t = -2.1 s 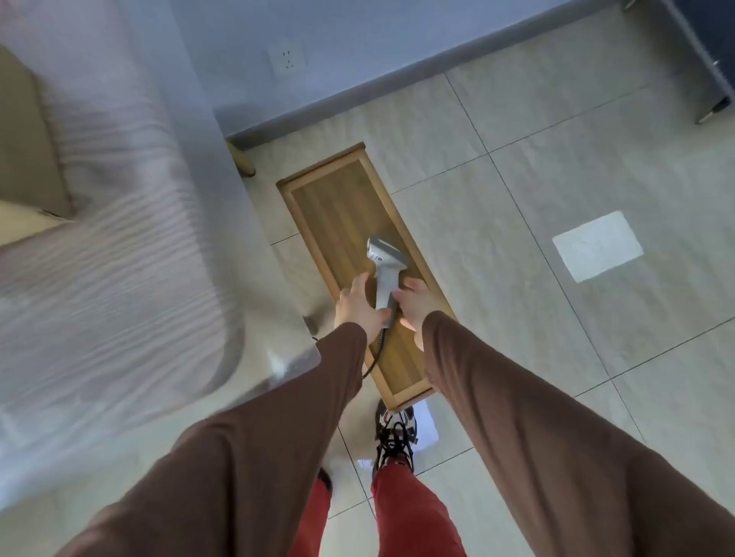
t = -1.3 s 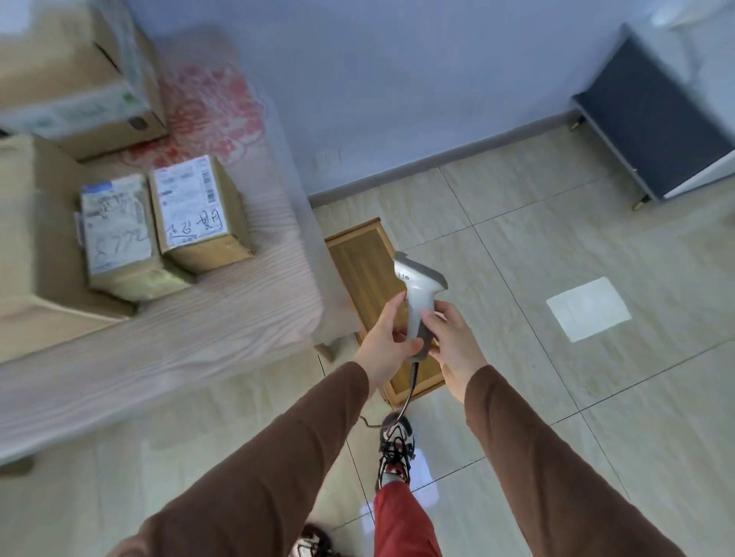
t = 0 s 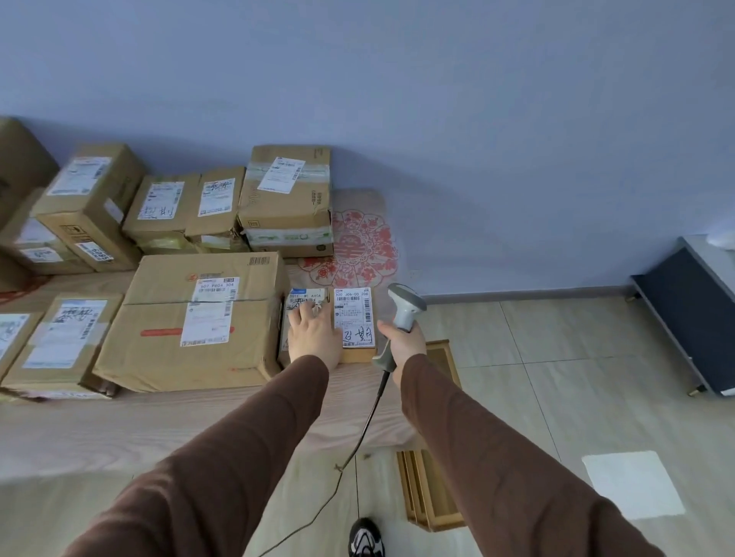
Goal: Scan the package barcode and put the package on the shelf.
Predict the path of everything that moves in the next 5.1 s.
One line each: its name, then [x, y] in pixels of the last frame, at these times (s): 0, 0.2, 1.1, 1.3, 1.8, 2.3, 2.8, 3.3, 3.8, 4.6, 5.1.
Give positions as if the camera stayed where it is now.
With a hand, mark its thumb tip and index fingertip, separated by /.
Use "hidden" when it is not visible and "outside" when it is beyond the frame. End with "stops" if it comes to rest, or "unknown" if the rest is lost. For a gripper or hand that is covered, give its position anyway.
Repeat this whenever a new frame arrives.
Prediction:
gray corded barcode scanner: [403, 317] [396, 317] [391, 234] [331, 200] outside outside outside hidden hidden hidden hidden
small brown box with white label: [354, 324] [354, 324] [326, 224] [245, 193] outside outside outside hidden hidden hidden hidden
left hand: [337, 328]/[329, 307] [339, 330]/[330, 305] [311, 253]/[297, 229] [230, 242]/[211, 204] outside outside outside unknown
right hand: [377, 323]/[387, 324] [373, 324]/[381, 321] [352, 246]/[365, 226] [278, 219]/[296, 190] outside outside outside unknown

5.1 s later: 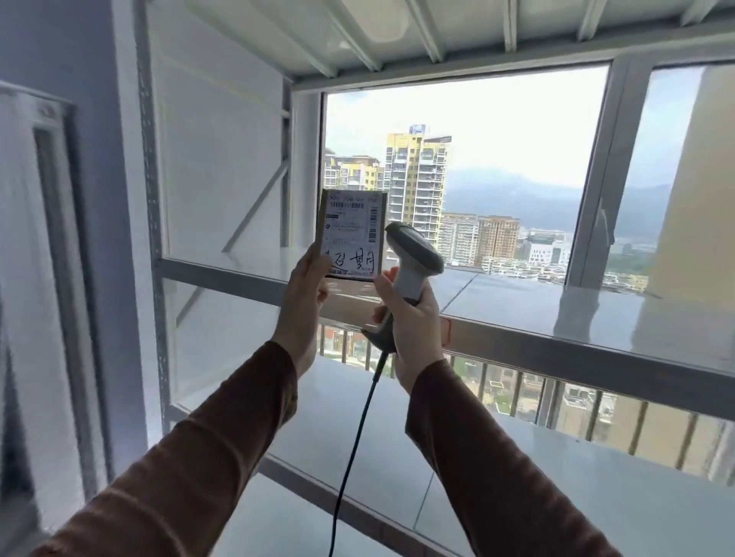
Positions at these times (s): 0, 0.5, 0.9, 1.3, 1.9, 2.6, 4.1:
gray corded barcode scanner: [409, 280] [285, 227] [229, 217] [245, 220] [242, 229] [316, 258] hidden
small brown box with white label: [351, 235] [235, 212] [187, 209] [212, 221] [214, 235] [198, 234] hidden
left hand: [330, 254]/[336, 244] [223, 218]/[241, 219] [189, 203]/[204, 213] [218, 210]/[230, 224] [225, 218]/[230, 236] [299, 240]/[313, 235] unknown
right hand: [377, 281]/[385, 277] [262, 224]/[269, 227] [210, 214]/[219, 217] [232, 215]/[235, 221] [232, 224]/[234, 230] [302, 250]/[314, 257] unknown

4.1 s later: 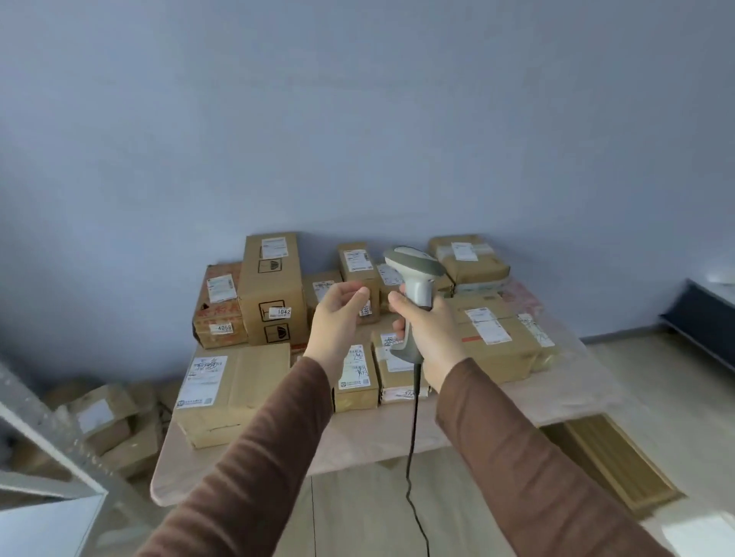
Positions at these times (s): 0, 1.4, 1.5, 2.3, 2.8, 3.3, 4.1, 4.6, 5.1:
gray corded barcode scanner: [417, 292] [587, 304] [582, 309] [561, 336] [581, 316] [619, 244] [626, 207] [625, 206] [605, 204]
small taped box marked 8772: [536, 339] [536, 339] [528, 329] [514, 344] [530, 322] [540, 243] [524, 204] [525, 203] [506, 199]
left hand: [365, 290]/[367, 288] [562, 310]/[539, 304] [560, 316]/[535, 308] [537, 342]/[513, 334] [554, 318]/[532, 312] [570, 252]/[555, 252] [573, 214]/[531, 206] [573, 215]/[531, 206] [556, 210]/[514, 204]
right hand: [391, 293]/[399, 291] [573, 306]/[576, 306] [567, 313]/[573, 311] [549, 341]/[552, 342] [568, 320]/[570, 315] [600, 246]/[599, 239] [615, 208]/[611, 213] [613, 208]/[607, 210] [592, 208]/[590, 213]

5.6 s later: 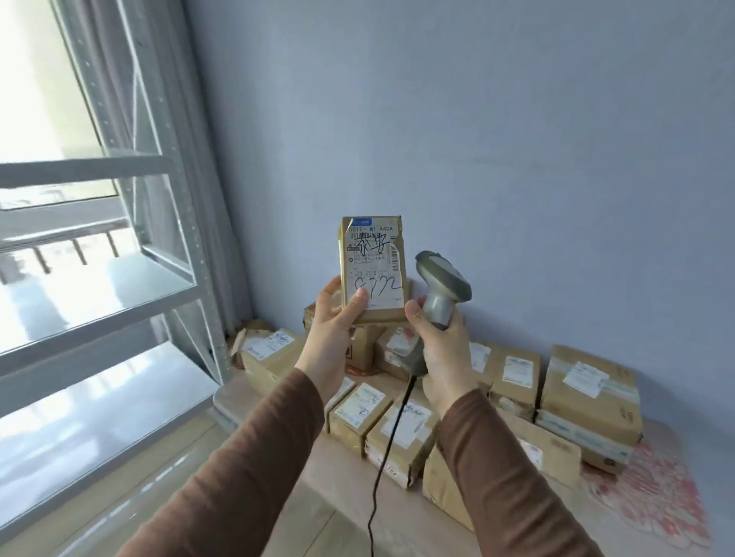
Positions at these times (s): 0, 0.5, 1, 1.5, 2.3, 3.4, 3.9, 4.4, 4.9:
gray corded barcode scanner: [439, 306] [189, 262] outside outside outside outside outside outside outside
small taped box marked 8772: [373, 269] [107, 230] outside outside hidden hidden hidden hidden hidden
left hand: [365, 293]/[352, 279] [107, 254]/[102, 247] outside outside unknown
right hand: [407, 301]/[418, 295] [152, 262]/[167, 256] outside outside outside outside outside outside outside

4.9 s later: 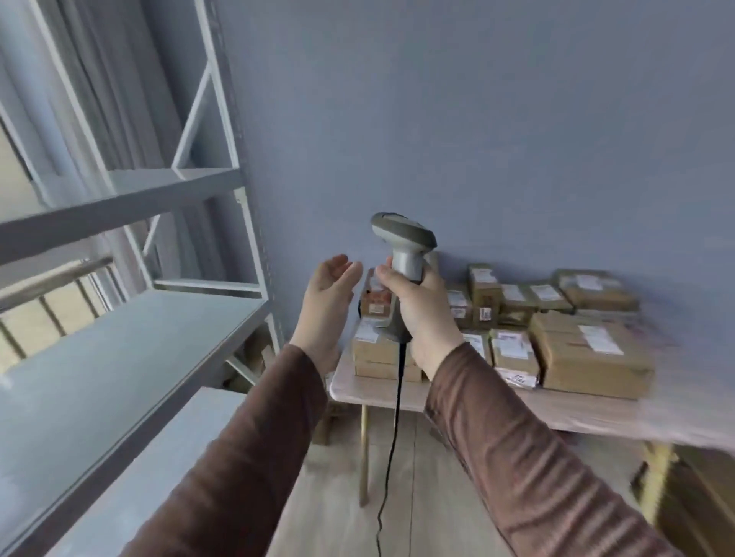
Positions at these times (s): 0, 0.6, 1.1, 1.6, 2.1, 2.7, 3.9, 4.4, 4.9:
gray corded barcode scanner: [405, 265] [553, 271] [589, 281] [641, 305] [659, 348] [684, 304] [724, 182] [705, 175] [697, 180]
large cardboard box with red stripe: [590, 354] [590, 354] [590, 354] [590, 354] [594, 346] [610, 290] [632, 162] [625, 166] [626, 169]
left hand: [358, 267]/[351, 260] [517, 268]/[506, 266] [545, 288]/[540, 289] [565, 319]/[556, 320] [569, 339]/[548, 343] [563, 297]/[566, 295] [592, 196]/[576, 189] [600, 190]/[570, 179] [601, 192]/[567, 182]
right hand: [380, 266]/[387, 262] [531, 269]/[534, 268] [570, 281]/[575, 279] [622, 306]/[628, 312] [643, 348]/[647, 349] [664, 304]/[672, 303] [702, 182]/[707, 183] [686, 176]/[694, 175] [678, 181]/[684, 182]

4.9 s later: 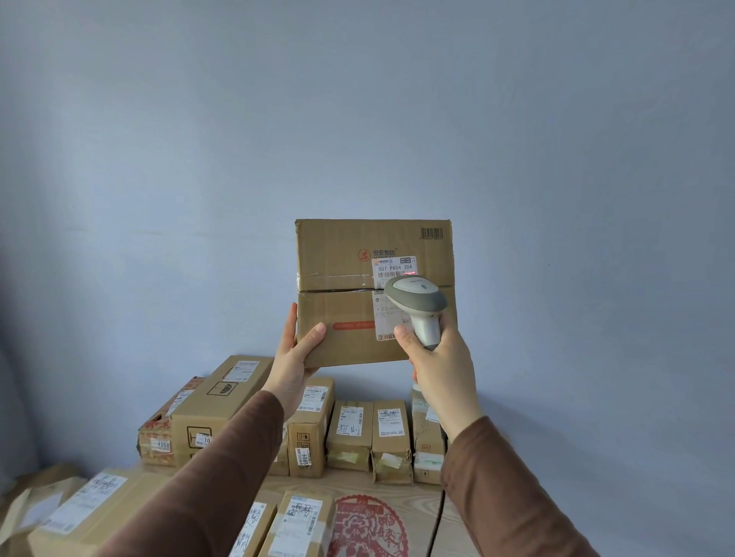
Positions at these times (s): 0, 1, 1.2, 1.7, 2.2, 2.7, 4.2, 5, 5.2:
gray corded barcode scanner: [423, 323] [345, 325] [257, 327] outside hidden hidden hidden hidden hidden
large cardboard box with red stripe: [376, 292] [211, 290] [96, 293] outside hidden hidden hidden hidden hidden
left hand: [326, 326]/[307, 303] [141, 341]/[126, 321] outside unknown
right hand: [396, 323]/[412, 324] [313, 330]/[332, 312] [222, 339]/[238, 319] outside unknown

